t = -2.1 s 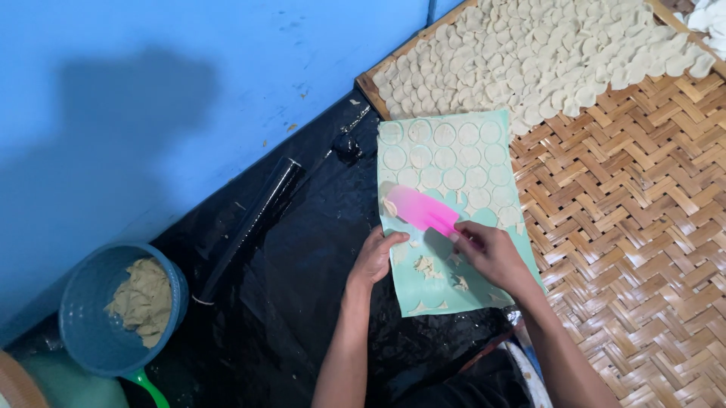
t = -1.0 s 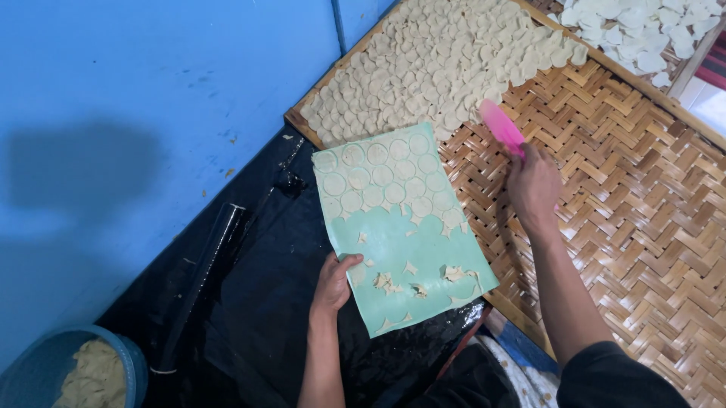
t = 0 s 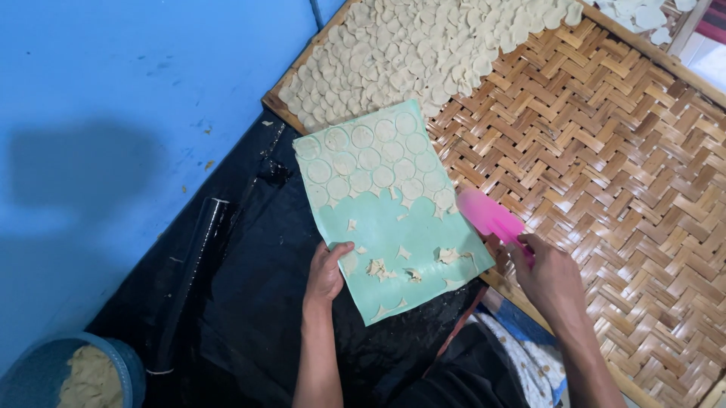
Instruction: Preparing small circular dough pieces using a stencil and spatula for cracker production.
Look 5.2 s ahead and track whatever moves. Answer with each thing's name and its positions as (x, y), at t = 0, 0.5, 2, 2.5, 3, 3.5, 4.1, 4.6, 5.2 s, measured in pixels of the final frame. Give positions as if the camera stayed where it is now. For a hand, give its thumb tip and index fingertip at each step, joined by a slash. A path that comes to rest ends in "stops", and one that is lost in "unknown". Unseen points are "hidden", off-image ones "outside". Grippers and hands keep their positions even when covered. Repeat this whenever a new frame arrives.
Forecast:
pink spatula: (492, 219) (480, 224) (426, 249) (423, 238) (492, 226) (474, 217) (487, 141) (490, 111) (486, 118)
round dough piece: (445, 198) (445, 198) (445, 198) (445, 198) (445, 198) (442, 198) (457, 119) (461, 95) (456, 98)
clump of dough scraps: (440, 211) (440, 210) (392, 238) (388, 214) (387, 222) stops
right hand: (514, 245)/(523, 237) (502, 248)/(509, 238) (464, 271)/(457, 253) (452, 270)/(452, 259) (506, 257)/(511, 252) (494, 250)/(498, 241) (497, 173)/(505, 168) (501, 141)/(507, 134) (503, 154)/(508, 144)

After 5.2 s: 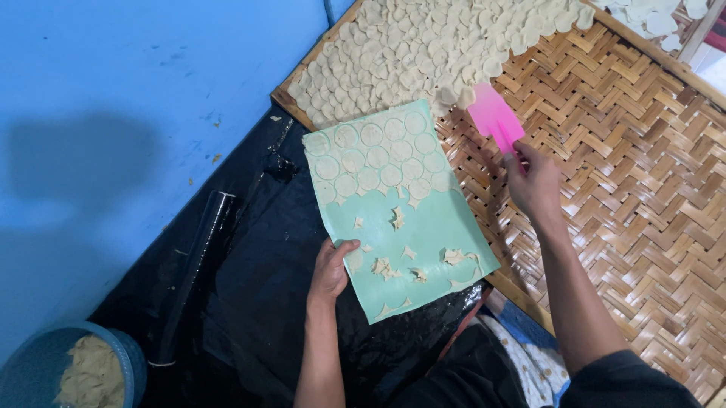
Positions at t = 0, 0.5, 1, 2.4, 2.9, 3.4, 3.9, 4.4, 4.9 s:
pink spatula: (496, 118) (497, 110) (459, 185) (464, 205) (449, 199) (455, 211) (480, 123) (489, 115) (480, 117)
round dough piece: (419, 189) (419, 189) (419, 189) (419, 189) (418, 188) (423, 206) (453, 108) (465, 97) (454, 107)
right hand: (512, 155)/(517, 145) (507, 154)/(515, 121) (481, 217)/(488, 204) (483, 238)/(488, 228) (469, 230)/(469, 219) (480, 238)/(476, 235) (492, 150)/(500, 145) (499, 150)/(500, 132) (497, 148)/(500, 133)

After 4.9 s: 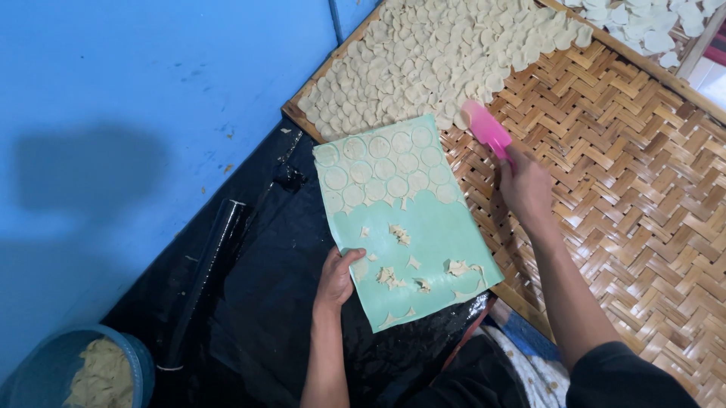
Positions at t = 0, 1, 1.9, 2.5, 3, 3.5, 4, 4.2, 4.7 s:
pink spatula: (488, 129) (496, 208) (479, 206) (485, 204) (422, 185) (456, 158) (500, 102) (476, 95) (453, 81)
right hand: (504, 159)/(507, 145) (512, 239)/(518, 229) (495, 236)/(497, 231) (507, 236)/(499, 234) (443, 219)/(448, 205) (455, 199)/(464, 194) (492, 147)/(496, 148) (483, 138)/(493, 136) (462, 120)/(472, 113)

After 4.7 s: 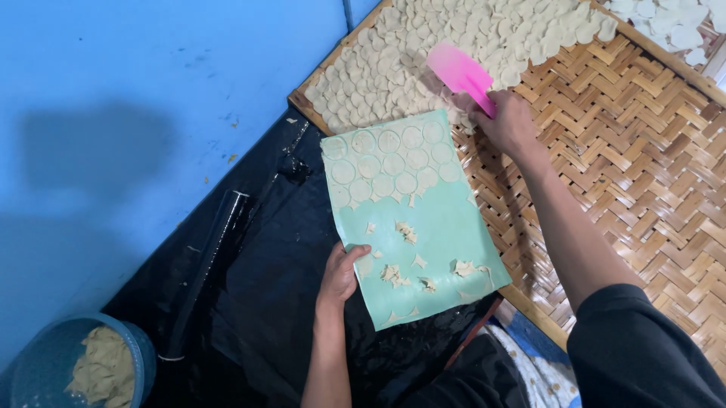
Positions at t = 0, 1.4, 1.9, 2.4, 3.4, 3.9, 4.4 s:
pink spatula: (463, 75) (483, 184) (488, 181) (479, 184) (491, 136) (486, 147) (477, 170)
round dough piece: (449, 171) (447, 170) (449, 167) (446, 170) (456, 125) hidden hidden
right hand: (471, 115)/(482, 108) (496, 216)/(501, 212) (503, 213)/(502, 211) (496, 217)/(496, 215) (505, 160)/(513, 152) (503, 182)/(508, 173) (493, 200)/(493, 196)

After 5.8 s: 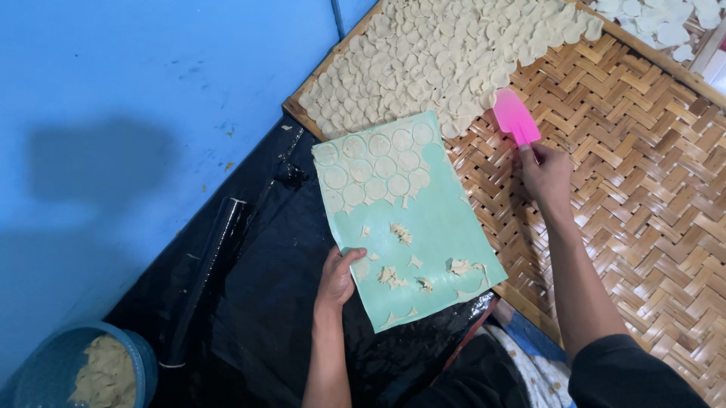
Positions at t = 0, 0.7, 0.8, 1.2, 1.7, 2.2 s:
pink spatula: (516, 118) (467, 157) (463, 158) (452, 155) (446, 148) (460, 144)
round dough piece: (422, 134) (422, 134) (422, 134) (422, 134) (420, 131) (433, 118)
right hand: (523, 146)/(520, 153) (482, 188)/(488, 177) (479, 189)/(481, 179) (470, 183)/(470, 179) (463, 181)/(464, 171) (476, 178)/(465, 181)

